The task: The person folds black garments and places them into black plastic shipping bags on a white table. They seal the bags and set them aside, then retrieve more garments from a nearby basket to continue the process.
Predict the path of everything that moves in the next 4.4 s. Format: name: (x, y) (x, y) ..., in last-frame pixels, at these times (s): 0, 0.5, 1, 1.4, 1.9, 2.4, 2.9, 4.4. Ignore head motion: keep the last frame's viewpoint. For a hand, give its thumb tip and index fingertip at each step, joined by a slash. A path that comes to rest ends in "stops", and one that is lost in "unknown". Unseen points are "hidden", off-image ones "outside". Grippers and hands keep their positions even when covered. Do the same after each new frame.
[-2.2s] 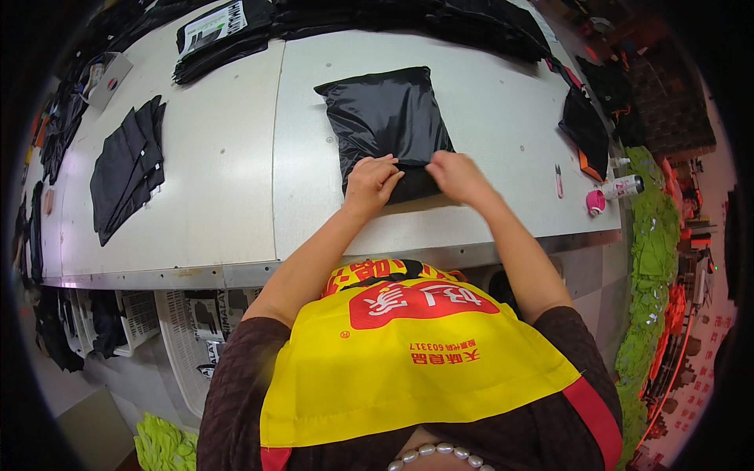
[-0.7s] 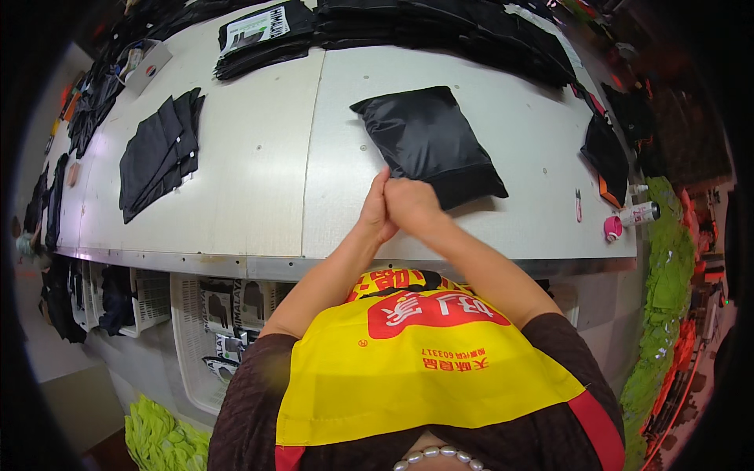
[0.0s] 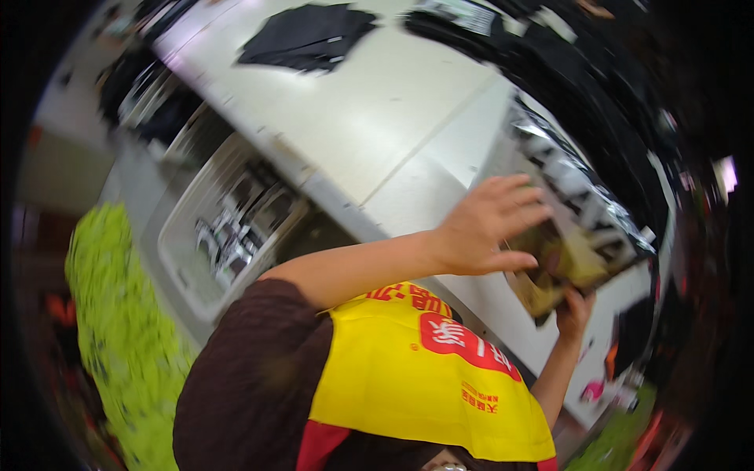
black HIMALAYA garment package: (565, 218) (488, 224) (408, 234) (293, 228) (237, 235) (229, 270) stops
left hand: (524, 256)/(541, 207) (468, 236)/(442, 198) (349, 237)/(334, 218) (249, 256)/(249, 253) (257, 316)/(261, 319) (271, 334)/(277, 335) (227, 302)/(226, 302) (224, 235)/(221, 237)
right hand: (564, 286)/(571, 257) (536, 267)/(527, 263) (469, 287)/(472, 265) (278, 247)/(295, 229) (226, 231)/(234, 222) (236, 264)/(243, 258) (258, 241)/(265, 243) (229, 225)/(244, 222)

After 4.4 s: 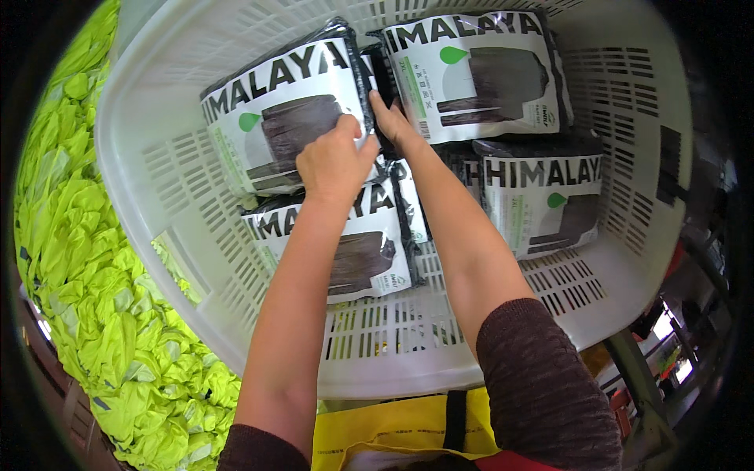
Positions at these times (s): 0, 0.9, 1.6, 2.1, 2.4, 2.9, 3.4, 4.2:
black HIMALAYA garment package: (286, 115) (286, 128) (290, 133) stops
black HIMALAYA garment package: (376, 77) (371, 96) hidden hidden hidden hidden hidden hidden
left hand: (369, 140)/(353, 139) (312, 170)/(274, 145) (376, 420)/(360, 399) outside unknown
right hand: (373, 92)/(398, 96) (392, 134)/(398, 138) (516, 333)/(507, 321) (567, 440)/(563, 428) (485, 458)/(485, 451) (473, 453)/(470, 447) (470, 461)/(467, 456) (478, 448)/(476, 445)

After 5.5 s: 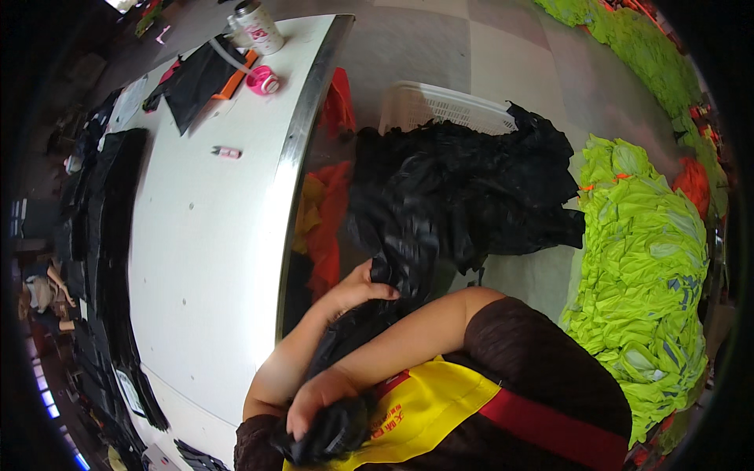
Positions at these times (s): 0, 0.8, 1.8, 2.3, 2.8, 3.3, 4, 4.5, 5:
black hooded rain jacket: (371, 309) (313, 401) (273, 377) (230, 465) (258, 464) (179, 464) (215, 392) (236, 382) (164, 392)
left hand: (385, 284)/(384, 263) (309, 385)/(324, 374) (266, 408)/(261, 392) outside outside outside (205, 438)/(192, 447) (249, 439)/(254, 438) (204, 466)/(204, 459)
right hand: (299, 434)/(306, 452) (302, 337)/(297, 322) (268, 351)/(225, 324) (224, 354)/(197, 310) (269, 304)/(265, 300) (44, 153)/(43, 151) (272, 321)/(247, 252) (279, 301)/(256, 282) (101, 201)/(80, 185)

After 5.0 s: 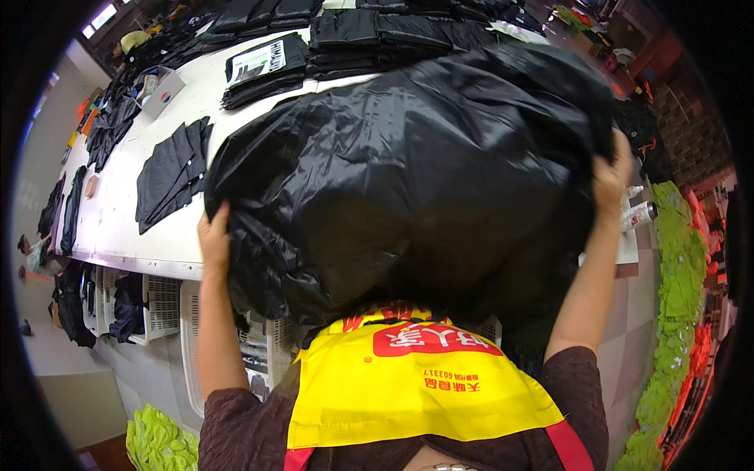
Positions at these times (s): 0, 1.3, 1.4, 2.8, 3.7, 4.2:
black hooded rain jacket: (406, 188) (381, 211) (383, 210) (392, 213) (387, 238) (402, 219)
left hand: (231, 202)/(235, 198) (405, 218)/(396, 198) (406, 218)/(399, 196) (301, 206)/(278, 191) (268, 266)/(260, 249) (310, 188)/(286, 172)
right hand: (593, 156)/(601, 126) (432, 184)/(428, 186) (431, 186)/(428, 187) (480, 172)/(493, 148) (514, 231)/(511, 216) (513, 197)/(534, 181)

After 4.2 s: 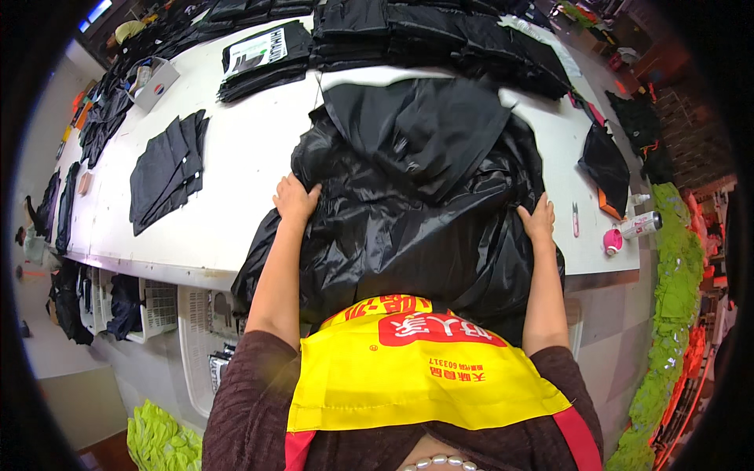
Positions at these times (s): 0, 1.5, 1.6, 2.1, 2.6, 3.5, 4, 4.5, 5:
black hooded rain jacket: (412, 224) (423, 210) (424, 209) (421, 213) (419, 204) (412, 197) (425, 194) (418, 187) (412, 188)
left hand: (314, 187)/(288, 169) (406, 181)/(401, 176) (386, 179)/(386, 176) (370, 184)/(361, 182) (318, 142)/(305, 134) (427, 230)/(427, 219) (340, 173)/(333, 158) (343, 140)/(344, 132) (340, 149)/(337, 135)
right hand: (525, 203)/(548, 188) (407, 204)/(403, 205) (410, 198)/(402, 199) (454, 196)/(453, 189) (455, 174)/(459, 182) (484, 126)/(493, 128) (497, 161)/(503, 152) (495, 148)/(498, 148) (493, 143)/(501, 135)

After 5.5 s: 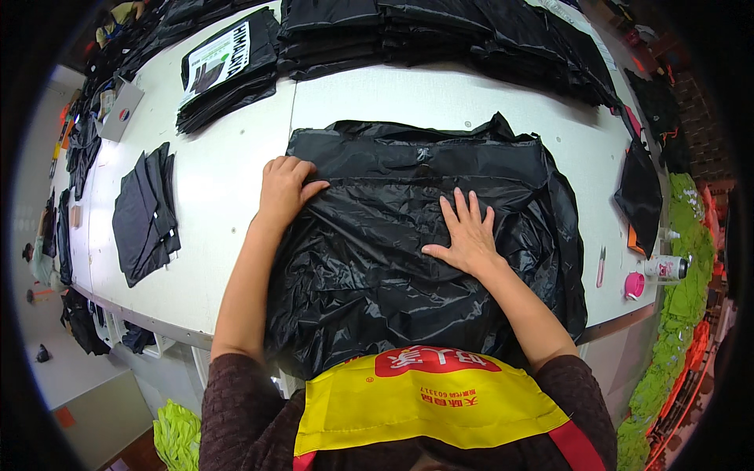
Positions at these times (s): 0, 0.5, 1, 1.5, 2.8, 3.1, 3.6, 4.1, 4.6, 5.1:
black hooded rain jacket: (418, 247) (434, 237) (439, 236) (402, 253) (416, 237) (415, 241) (410, 244) (410, 249) stops
left hand: (325, 181)/(315, 171) (412, 251)/(413, 209) (434, 234)/(433, 196) (369, 174)/(355, 155) (378, 200)/(372, 156) (404, 206)/(415, 178) (405, 213)/(405, 194) (403, 248)/(398, 207) (388, 225)/(400, 206) (412, 212)/(411, 204)
right hand: (429, 249)/(449, 197) (515, 181)/(531, 167) (551, 154)/(547, 151) (553, 158)/(545, 155) (482, 203)/(472, 175) (438, 220)/(434, 195) (416, 190)/(416, 158) (449, 237)/(453, 231) (427, 234)/(422, 203) (430, 222)/(437, 218)

